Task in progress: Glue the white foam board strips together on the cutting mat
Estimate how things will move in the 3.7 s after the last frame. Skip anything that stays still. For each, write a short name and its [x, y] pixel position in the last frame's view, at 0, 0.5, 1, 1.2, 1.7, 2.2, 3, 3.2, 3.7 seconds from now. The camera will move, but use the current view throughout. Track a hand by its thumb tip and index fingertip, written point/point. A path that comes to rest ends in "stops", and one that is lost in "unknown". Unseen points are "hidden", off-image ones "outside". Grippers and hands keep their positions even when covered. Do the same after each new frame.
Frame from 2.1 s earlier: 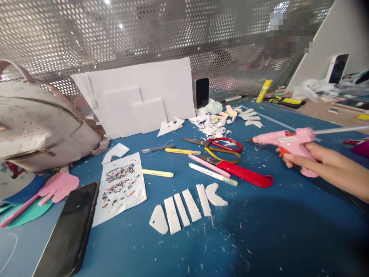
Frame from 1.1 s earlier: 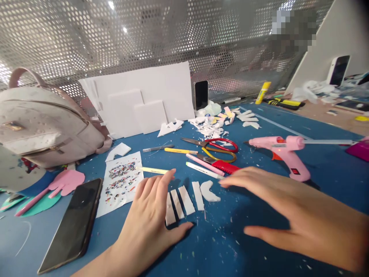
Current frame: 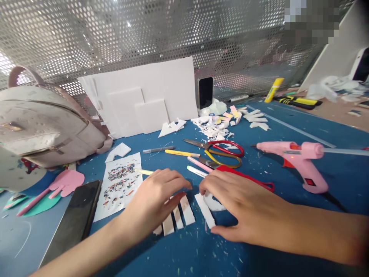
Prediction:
white foam board strip: [205, 211] [204, 212] [205, 213] [205, 212] [205, 212] [205, 212] [199, 205] stops
left hand: [184, 191]/[192, 190] [196, 182]/[192, 185] [197, 177]/[191, 182] [197, 177]/[190, 182] [197, 178]/[194, 182] [196, 176]/[191, 181] [198, 177]/[193, 181] [200, 177]/[194, 181] [204, 180]/[198, 184]
right hand: [215, 224]/[208, 201] [214, 235]/[211, 210] [212, 232]/[210, 217] [211, 227]/[210, 217] [211, 225]/[210, 217] [211, 225]/[210, 218] [206, 216]/[205, 217] [206, 215]/[204, 216] [204, 213]/[203, 214]

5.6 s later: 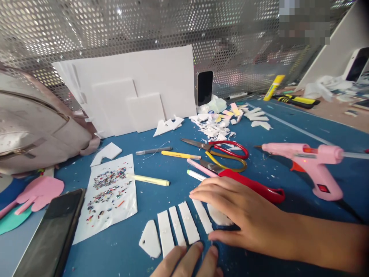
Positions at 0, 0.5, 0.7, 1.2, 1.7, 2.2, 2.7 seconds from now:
right hand: [210, 239]/[193, 200] [212, 217]/[193, 196] [209, 202]/[193, 196] [205, 192]/[196, 193] [200, 188]/[200, 195] [209, 192]/[207, 199] [216, 197]/[218, 209]

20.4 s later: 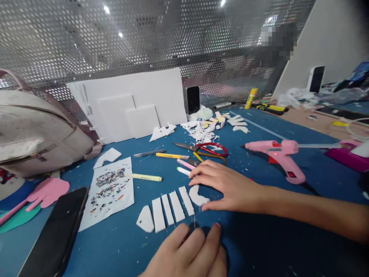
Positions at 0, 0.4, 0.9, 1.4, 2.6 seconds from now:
left hand: [224, 249]/[221, 247] [221, 249]/[220, 246] [220, 246]/[219, 243] [221, 250]/[214, 225] [175, 181]/[197, 189]
right hand: [203, 212]/[192, 187] [200, 207]/[190, 183] [202, 205]/[196, 191] [204, 203]/[196, 192] [206, 198]/[197, 194]

